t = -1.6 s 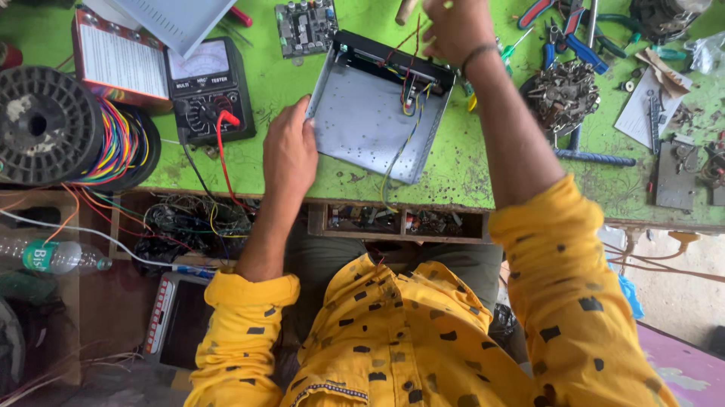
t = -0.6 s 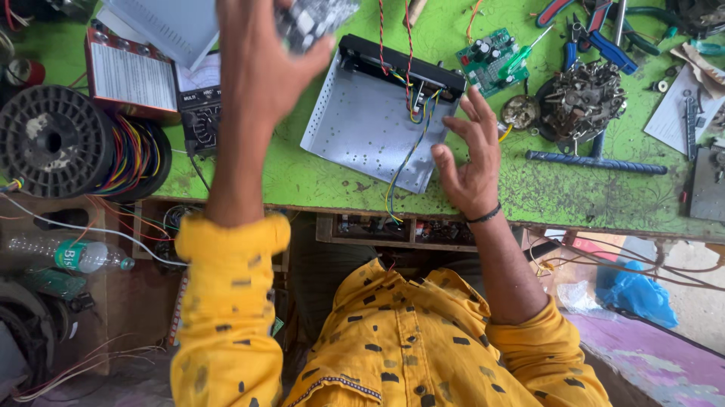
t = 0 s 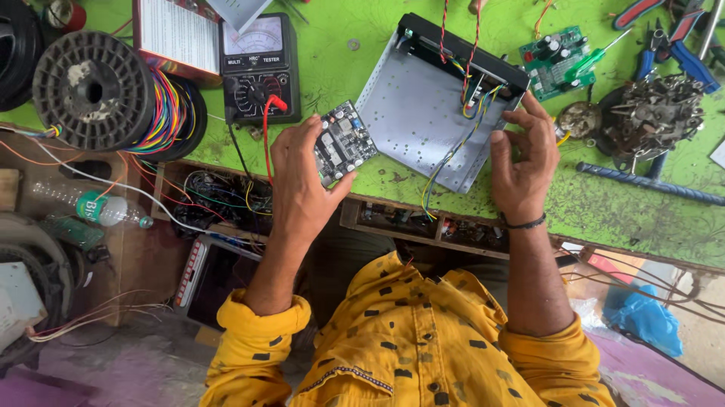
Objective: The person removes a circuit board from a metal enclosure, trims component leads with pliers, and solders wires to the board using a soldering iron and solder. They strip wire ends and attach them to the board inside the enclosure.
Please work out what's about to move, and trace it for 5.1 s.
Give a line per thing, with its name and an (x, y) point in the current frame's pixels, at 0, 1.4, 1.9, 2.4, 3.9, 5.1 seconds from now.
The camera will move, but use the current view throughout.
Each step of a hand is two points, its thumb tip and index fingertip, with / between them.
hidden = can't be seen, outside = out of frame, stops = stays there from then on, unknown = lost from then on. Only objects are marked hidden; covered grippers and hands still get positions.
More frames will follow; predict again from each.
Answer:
open gray metal enclosure with black panel: (439, 104) (439, 104) (439, 104) (430, 96) (421, 91) (432, 119)
black circuit board: (342, 144) (336, 34) (344, 22) stops
green circuit board with heatsink: (557, 62) (557, 62) (557, 62) (557, 62) (552, 58) (415, 142)
left hand: (351, 177)/(316, 122) (352, 69)/(297, 8) (373, 62)/(344, 28) (357, 97)/(346, 67) (361, 87)/(354, 83) (370, 163)/(358, 136)
right hand: (497, 131)/(510, 114) (494, 125)/(507, 110) (503, 135)/(514, 98) (471, 143)/(499, 117) (545, 42)/(572, 32) (500, 127)/(499, 117)

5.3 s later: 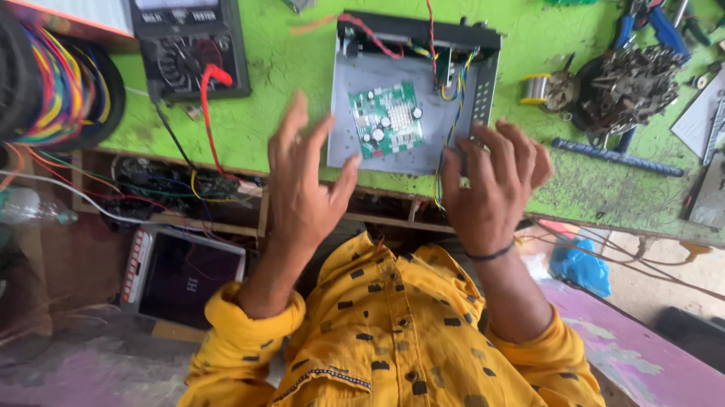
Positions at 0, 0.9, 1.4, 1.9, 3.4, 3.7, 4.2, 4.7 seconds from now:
green circuit board with heatsink: (386, 120) (372, 107) (381, 59) (381, 127) (385, 111) (389, 117) (386, 151) (350, 133)
blue-handled cutting pliers: (646, 18) (646, 18) (646, 18) (645, 8) (636, 102) (471, 171) (443, 184) (427, 230)
left hand: (352, 154)/(327, 116) (347, 157)/(343, 120) (328, 119)/(315, 67) (328, 91)/(397, 56) (326, 91)/(400, 53) (348, 110)/(385, 55) (306, 133)/(378, 77) (264, 128)/(310, 75)
right hand: (449, 147)/(460, 139) (367, 145)/(393, 91) (370, 126)/(399, 55) (576, 30)/outside (654, 97)/(630, 68) (456, 170)/(457, 154) (420, 186)/(424, 144) (405, 226)/(434, 169)

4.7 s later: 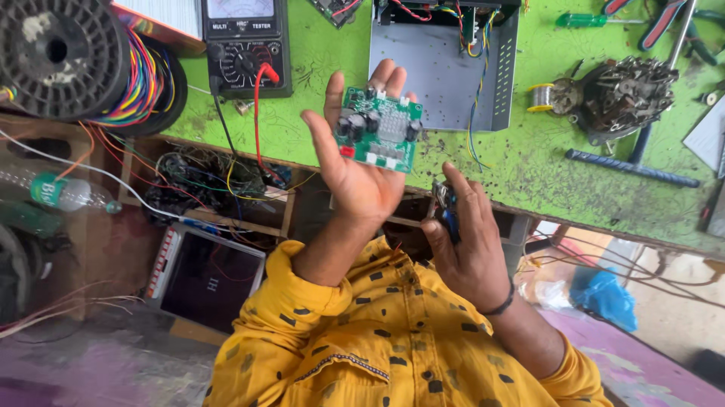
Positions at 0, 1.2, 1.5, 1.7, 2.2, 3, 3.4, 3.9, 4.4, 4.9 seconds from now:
green circuit board with heatsink: (378, 129) (364, 158) (367, 158) (379, 152) (380, 157) (389, 162) (380, 155) (388, 160) (386, 162) (390, 168)
blue-handled cutting pliers: (446, 208) (432, 215) (430, 214) (436, 210) stops
left hand: (304, 121)/(347, 78) (330, 208)/(315, 117) (322, 216)/(322, 116) (319, 173)/(341, 132) (341, 159)/(348, 134) (352, 171)/(360, 144) (337, 163)/(356, 111) (353, 177)/(365, 128) (358, 188)/(363, 137) (373, 198)/(363, 145)
right hand: (424, 218)/(454, 166) (401, 226)/(428, 176) (400, 223)/(421, 178) (406, 218)/(429, 173) (404, 222)/(428, 178) (406, 227)/(430, 180) (408, 223)/(439, 183) (403, 218)/(443, 175) (401, 220)/(439, 176) (403, 217)/(447, 176)

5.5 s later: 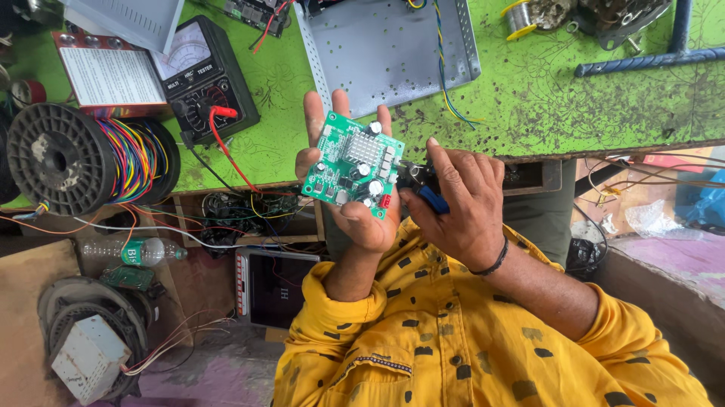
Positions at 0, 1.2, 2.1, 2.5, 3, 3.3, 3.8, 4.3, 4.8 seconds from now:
green circuit board with heatsink: (353, 165) (349, 155) (357, 154) (364, 155) (372, 155) (359, 150) (359, 152) (364, 152) (365, 154)
left hand: (349, 212)/(323, 152) (324, 174)/(318, 138) (339, 178)/(331, 140) unknown
right hand: (405, 196)/(433, 140) (403, 210)/(416, 161) (404, 211)/(408, 168) (403, 208)/(409, 165) (427, 199)/(422, 172) (410, 203)/(424, 165) (410, 201)/(424, 164) (412, 194)/(419, 158) (414, 191)/(423, 154)

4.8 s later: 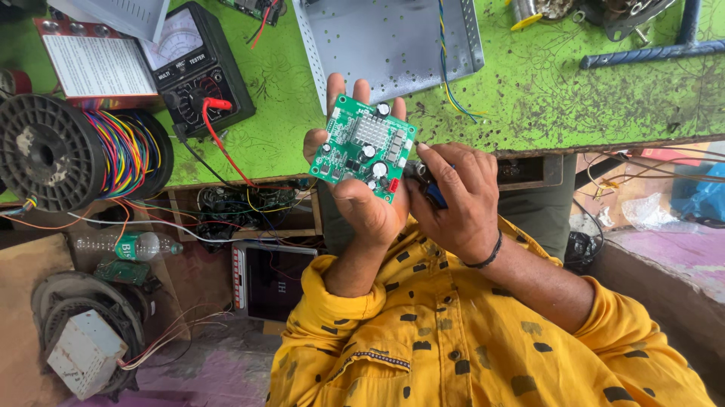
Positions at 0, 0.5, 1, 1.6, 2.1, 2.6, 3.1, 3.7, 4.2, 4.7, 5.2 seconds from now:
green circuit board with heatsink: (362, 148) (364, 152) (364, 158) (361, 134) (367, 129) (370, 127) (375, 129) (354, 126) (352, 140) (359, 141) (363, 143)
blue-handled cutting pliers: (429, 183) (427, 184) (426, 180) (481, 174) (475, 152) (489, 147) (502, 145) (496, 151) (429, 188) (430, 192) (429, 194)
left hand: (345, 198)/(329, 133) (350, 202)/(331, 135) (363, 223)/(334, 149) (289, 125)/(344, 79) (303, 120)/(351, 81) (311, 113)/(361, 86) (313, 116)/(366, 78) (306, 123)/(326, 88) (323, 148)/(334, 120) (335, 147)/(343, 123) (354, 142)/(346, 127)
right hand: (413, 185)/(422, 147) (411, 183)/(418, 147) (413, 185)/(420, 147) (505, 146)/(457, 134) (454, 172)/(457, 134) (468, 165)/(474, 126) (473, 149)/(489, 114) (490, 155)/(492, 118) (415, 196)/(413, 158) stops

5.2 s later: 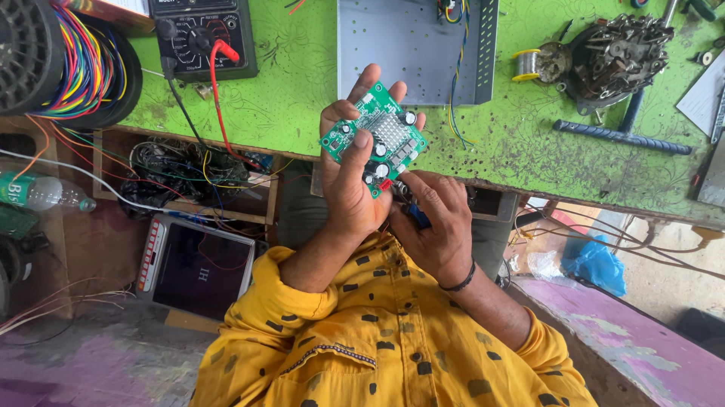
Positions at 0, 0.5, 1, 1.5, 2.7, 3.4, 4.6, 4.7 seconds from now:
green circuit board with heatsink: (374, 139) (375, 140) (378, 140) (382, 143) (373, 147) (360, 148) (351, 152) (352, 154)
left hand: (367, 136)/(360, 119) (372, 135)/(360, 119) (378, 136)/(364, 117) (383, 141)/(372, 123) (325, 129)/(364, 113) (325, 156)/(342, 122) (335, 166)/(333, 133) (334, 166)/(332, 136)

